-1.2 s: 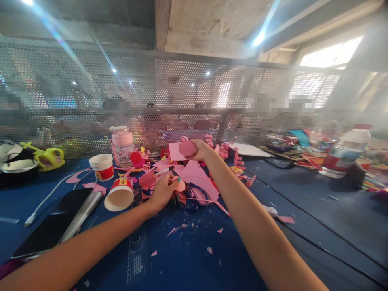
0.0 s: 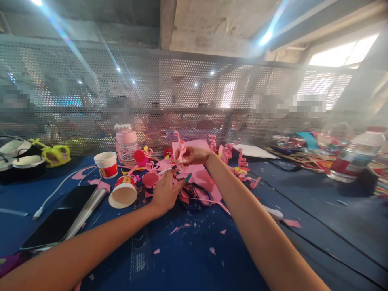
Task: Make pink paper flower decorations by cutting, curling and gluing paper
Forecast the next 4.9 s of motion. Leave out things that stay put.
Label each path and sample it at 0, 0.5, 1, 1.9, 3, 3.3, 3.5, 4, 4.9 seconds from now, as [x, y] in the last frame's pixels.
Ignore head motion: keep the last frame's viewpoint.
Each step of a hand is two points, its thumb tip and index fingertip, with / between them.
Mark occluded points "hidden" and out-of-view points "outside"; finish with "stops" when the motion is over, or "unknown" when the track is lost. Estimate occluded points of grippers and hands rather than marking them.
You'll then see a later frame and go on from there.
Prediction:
pink paper flower with pink round base: [181, 150] [191, 163] [187, 162] [179, 158] [176, 161] [175, 163] [175, 163] [182, 158] [181, 159]
left hand: [182, 179]/[180, 172] [183, 179]/[181, 171] [181, 181]/[181, 177] [174, 179]/[176, 175] [169, 179]/[172, 172] [166, 182]/[171, 173] [169, 180]/[171, 172] [182, 182]/[182, 170] [180, 181]/[178, 166]
right hand: [181, 163]/[177, 160] [199, 166]/[193, 166] [199, 170]/[185, 165] [175, 160]/[181, 159] [173, 137]/[166, 149] [170, 141]/[163, 153] [168, 140]/[163, 152] [174, 138]/[169, 148] [184, 128]/[186, 146]

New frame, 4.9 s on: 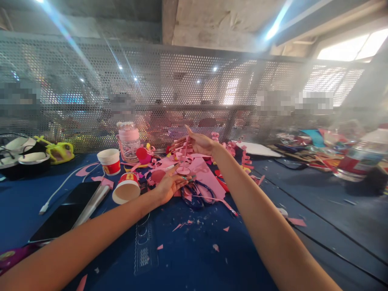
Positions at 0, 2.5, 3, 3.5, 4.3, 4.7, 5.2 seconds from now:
pink paper flower with pink round base: [184, 157] [192, 142] [196, 134] [196, 132] [195, 128] [196, 127] [188, 131]
pink paper flower on a stem: hidden hidden hidden [173, 131] [184, 138] [182, 133] [167, 126]
left hand: [183, 179]/[181, 164] [167, 166]/[164, 162] unknown
right hand: [187, 125]/[189, 144] [189, 153]/[189, 150] [194, 148]/[192, 144] [193, 145]/[189, 140] [191, 137]/[190, 130] [194, 137]/[190, 131] [185, 143]/[181, 141]

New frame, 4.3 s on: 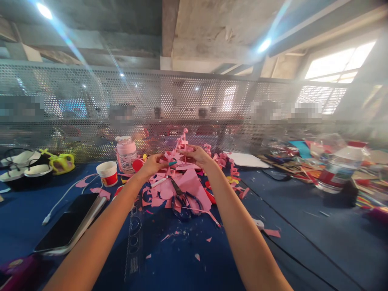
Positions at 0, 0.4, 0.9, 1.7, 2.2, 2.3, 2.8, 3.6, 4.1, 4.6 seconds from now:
pink paper flower on a stem: [174, 154] [173, 150] [159, 143] [165, 145] [169, 161] [170, 163] [175, 152] [170, 144] [165, 145] [167, 146]
left hand: [174, 165]/[171, 159] [167, 157]/[164, 155] [162, 151]/[160, 150] [162, 157]/[163, 153] [176, 170]/[172, 153] [174, 171]/[174, 160] [169, 171]/[167, 160] [171, 165]/[165, 156] [168, 163]/[158, 149] [170, 164]/[163, 152]
right hand: [180, 152]/[181, 145] [183, 153]/[180, 147] [175, 159]/[172, 156] [178, 150]/[176, 148] [181, 149]/[182, 148] [182, 151]/[183, 150] [184, 149]/[183, 147] [178, 158]/[178, 155] stops

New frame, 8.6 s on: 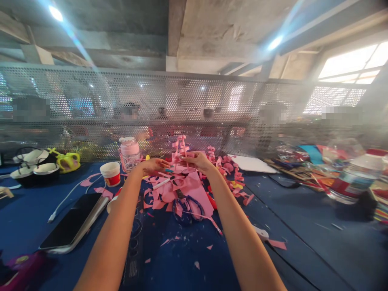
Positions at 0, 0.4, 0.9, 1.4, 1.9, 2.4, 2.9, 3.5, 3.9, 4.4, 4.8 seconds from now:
pink paper flower with pink round base: [184, 150] [186, 150] [188, 149] [192, 148] stops
pink paper flower on a stem: [176, 151] [178, 150] [180, 148] [184, 147] stops
pink paper flower with magenta base: hidden hidden [155, 158] [167, 146] [165, 144] [169, 145] [167, 149] [160, 151] [163, 150] [164, 157] [165, 158]
left hand: [170, 172]/[171, 166] [159, 160]/[157, 157] [156, 164]/[154, 161] [162, 161]/[171, 157] [162, 160]/[170, 156] [162, 160]/[171, 158] [162, 160]/[170, 160] [161, 159]/[167, 157] [163, 158]/[167, 151] [165, 157]/[159, 144] [166, 159]/[163, 148]
right hand: [181, 159]/[180, 156] [182, 158]/[184, 156] [184, 157]/[185, 155] [186, 155]/[188, 154] stops

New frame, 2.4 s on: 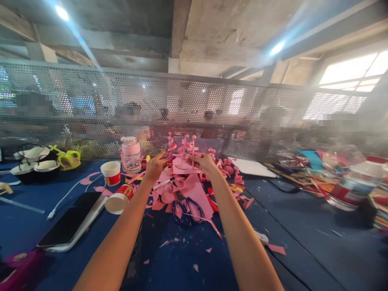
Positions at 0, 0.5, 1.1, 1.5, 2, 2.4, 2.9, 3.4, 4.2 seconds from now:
pink paper flower with magenta base: [170, 145] [168, 149] [162, 152] [164, 150] [165, 158] [166, 158] [169, 150] [169, 147] [171, 147]
left hand: [163, 161]/[172, 159] [163, 161]/[171, 160] [162, 159]/[168, 158] [164, 159]/[169, 152] [166, 157]/[160, 145] [167, 160]/[164, 148] [166, 158]/[167, 158] [165, 160]/[170, 159] [168, 162]/[173, 161]

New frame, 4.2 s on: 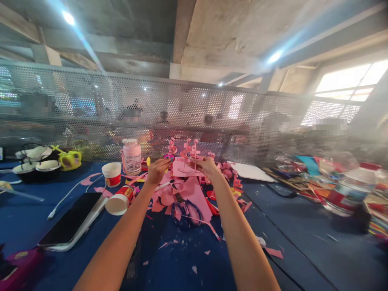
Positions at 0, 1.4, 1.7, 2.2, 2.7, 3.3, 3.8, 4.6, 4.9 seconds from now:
pink paper flower with pink round base: [195, 152] [196, 152] [198, 150] [207, 148] [207, 148] [202, 150] [197, 151] stops
pink paper flower on a stem: [187, 150] [186, 151] [189, 148] [197, 146] [198, 147] [193, 149] [187, 150] stops
pink paper flower with magenta base: [172, 150] [170, 151] [169, 149] [176, 162] [175, 160] hidden hidden hidden hidden
pink paper flower with yellow base: [149, 162] [149, 162] [149, 162] [149, 162] [149, 162] [149, 162] [149, 162] [151, 160] [161, 162]
left hand: [169, 164]/[173, 164] [166, 165]/[173, 163] [168, 164]/[173, 161] [174, 163]/[170, 154] [173, 162]/[172, 155] unknown
right hand: [190, 158]/[191, 157] [190, 158]/[192, 157] [193, 157]/[193, 155] [203, 156]/[201, 152] [204, 158]/[204, 155] [198, 158]/[198, 156] [192, 159]/[192, 158] stops

